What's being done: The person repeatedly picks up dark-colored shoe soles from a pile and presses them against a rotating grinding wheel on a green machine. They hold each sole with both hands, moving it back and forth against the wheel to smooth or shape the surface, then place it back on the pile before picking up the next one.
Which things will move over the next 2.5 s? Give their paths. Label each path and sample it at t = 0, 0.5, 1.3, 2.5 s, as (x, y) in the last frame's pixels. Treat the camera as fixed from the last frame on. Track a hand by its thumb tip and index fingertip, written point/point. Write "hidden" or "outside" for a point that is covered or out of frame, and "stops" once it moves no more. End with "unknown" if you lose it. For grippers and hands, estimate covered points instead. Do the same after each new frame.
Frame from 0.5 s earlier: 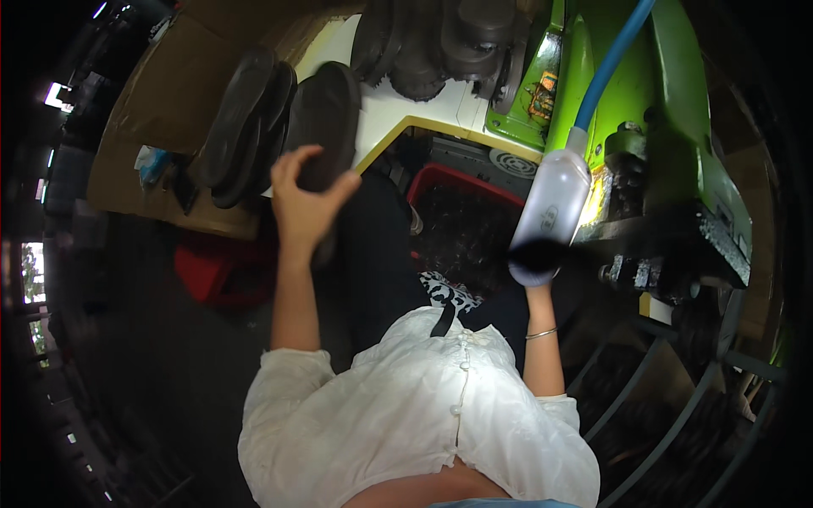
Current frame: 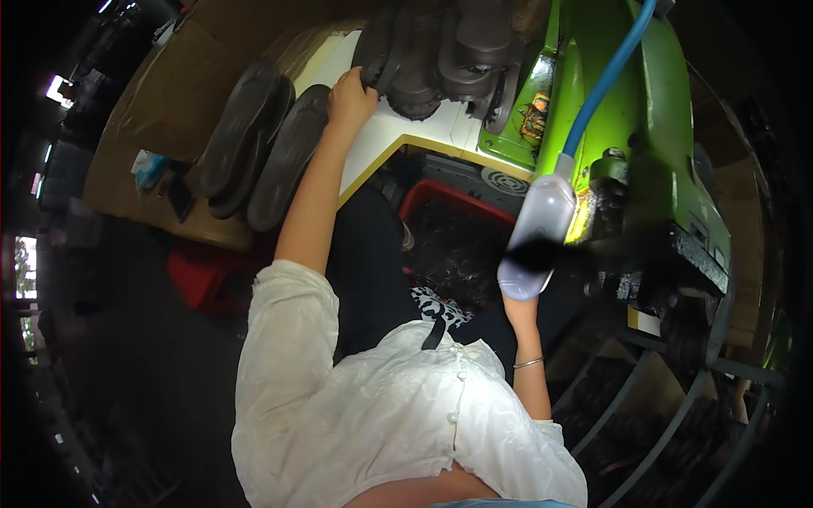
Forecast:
dark brown shoe sole: (373, 46) (428, 211) (534, 294) (544, 292)
left hand: (369, 86)/(363, 71) (465, 290)/(472, 281) (537, 306)/(534, 273) (460, 277)/(457, 251)
right hand: (506, 273)/(508, 270) (493, 266)/(471, 255) (465, 333)/(464, 315) (640, 314)/(630, 282)

